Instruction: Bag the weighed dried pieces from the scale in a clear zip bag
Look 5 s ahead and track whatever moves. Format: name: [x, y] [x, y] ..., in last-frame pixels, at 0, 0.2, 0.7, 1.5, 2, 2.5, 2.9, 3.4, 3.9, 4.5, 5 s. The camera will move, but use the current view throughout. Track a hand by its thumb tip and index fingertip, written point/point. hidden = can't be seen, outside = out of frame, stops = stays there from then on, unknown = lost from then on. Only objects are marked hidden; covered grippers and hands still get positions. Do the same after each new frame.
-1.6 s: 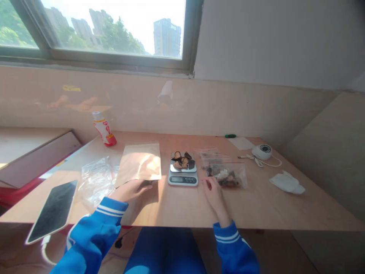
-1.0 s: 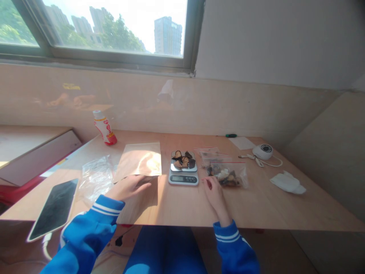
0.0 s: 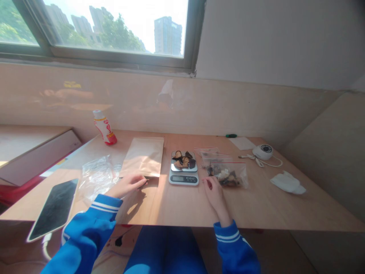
clear zip bag: hidden hidden hidden hidden hidden [101, 171] [133, 150] [174, 165] [175, 165] [170, 172] [169, 170]
left hand: [147, 180]/[146, 187] [162, 182]/[163, 184] [177, 170]/[178, 167] [176, 169]/[180, 166] [116, 164]/[115, 159] [104, 176]/[102, 176] [135, 172]/[133, 165] [177, 185]/[177, 170] [164, 176]/[165, 170] [162, 172]/[162, 172] [162, 172]/[162, 171]
right hand: [206, 180]/[203, 182] [206, 180]/[202, 182] [206, 180]/[202, 182] [206, 180]/[202, 182] [206, 180]/[202, 182] [205, 181]/[202, 183] [196, 181]/[191, 180] [182, 179]/[182, 182] [191, 168]/[188, 172] [187, 165]/[187, 163] [191, 159]/[193, 156]

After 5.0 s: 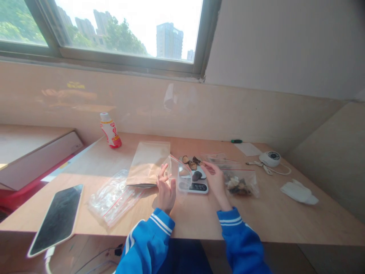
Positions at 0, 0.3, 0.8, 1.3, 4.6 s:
clear zip bag: [180, 177] [180, 176] [179, 177] [179, 179] [172, 181]
left hand: [172, 179]/[172, 178] [173, 181]/[174, 177] [170, 183]/[168, 173] [177, 186]/[170, 173] [162, 183]/[161, 179]
right hand: [202, 165]/[202, 162] [195, 165]/[191, 158] [196, 174]/[198, 166] [197, 168]/[194, 159] [195, 169]/[192, 163]

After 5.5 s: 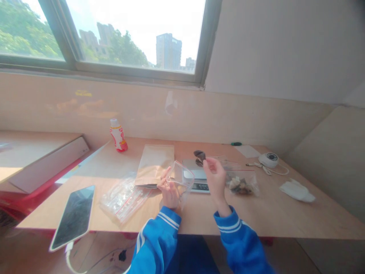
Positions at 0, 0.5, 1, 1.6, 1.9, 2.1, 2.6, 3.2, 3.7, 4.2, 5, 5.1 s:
clear zip bag: [181, 183] [180, 183] [181, 183] [181, 183] [179, 183] [179, 184] [186, 189] [193, 194] [195, 193] [194, 193] [197, 194] [197, 195]
bunch of dried brown pieces: [200, 158] [180, 191] [181, 190] [180, 188] [179, 190] [180, 189] [189, 194] [193, 197] [195, 195] [194, 195] [196, 196] [197, 198]
left hand: [170, 182]/[168, 181] [168, 180]/[167, 176] [169, 182]/[168, 180] [167, 180]/[168, 177] [167, 182]/[167, 176] [168, 182]/[167, 179] [170, 179]/[171, 171] [176, 179]/[180, 182] [180, 179]/[183, 181] [179, 179]/[179, 178] stops
right hand: [206, 161]/[205, 160] [199, 165]/[195, 162] [201, 167]/[199, 165] [196, 166]/[192, 165] [197, 177]/[195, 172] [182, 189]/[183, 182] [200, 188]/[192, 183] [211, 187]/[205, 187] [215, 186]/[211, 186] stops

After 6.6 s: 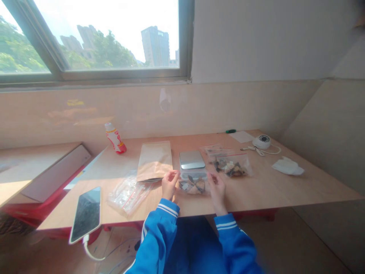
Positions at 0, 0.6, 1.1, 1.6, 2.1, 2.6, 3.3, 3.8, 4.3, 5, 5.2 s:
left hand: [180, 172]/[179, 172] [180, 173]/[180, 174] [180, 174]/[180, 174] [181, 175]/[183, 174] [183, 176]/[181, 176] [183, 176]/[180, 176] [183, 176]/[180, 176] [183, 177]/[185, 177] stops
right hand: [208, 173]/[208, 173] [203, 175]/[201, 173] [204, 174]/[202, 174] [201, 176]/[200, 173] [200, 176]/[198, 176] [200, 176]/[199, 174] [200, 177]/[199, 176] [200, 177]/[196, 177] [199, 178]/[194, 179] stops

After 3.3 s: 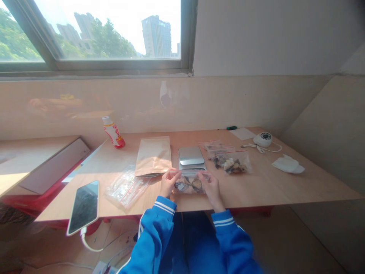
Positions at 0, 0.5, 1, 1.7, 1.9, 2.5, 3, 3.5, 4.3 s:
left hand: [182, 173]/[179, 173] [181, 174]/[184, 174] [183, 174]/[183, 174] [183, 174]/[182, 174] [183, 174]/[182, 173] [186, 177]/[185, 177] [186, 177]/[185, 178] [187, 178]/[187, 177] [187, 177]/[187, 175]
right hand: [199, 174]/[198, 174] [199, 174]/[195, 174] [198, 175]/[193, 176] [196, 175]/[195, 176] [196, 176]/[194, 176] [194, 177]/[192, 177] [194, 178]/[193, 178] [192, 177]/[190, 176] [190, 176]/[189, 174]

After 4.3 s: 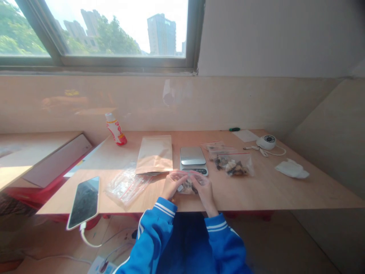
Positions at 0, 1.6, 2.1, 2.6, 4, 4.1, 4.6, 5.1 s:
brown kraft paper pouch: [155, 155] [155, 155] [155, 155] [155, 155] [161, 155] [165, 155] stops
clear zip bag: [188, 183] [186, 183] [189, 182] hidden [235, 169] stops
bunch of dried brown pieces: [188, 186] [186, 186] [189, 184] hidden [235, 174] stops
left hand: [188, 175]/[188, 174] [183, 172]/[185, 175] [172, 166]/[182, 177] [176, 168]/[185, 172] [158, 164]/[161, 153] [162, 166]/[166, 157] [167, 169]/[171, 163] [163, 167]/[167, 160]
right hand: [191, 175]/[190, 173] [195, 173]/[189, 175] [206, 168]/[193, 174] unknown

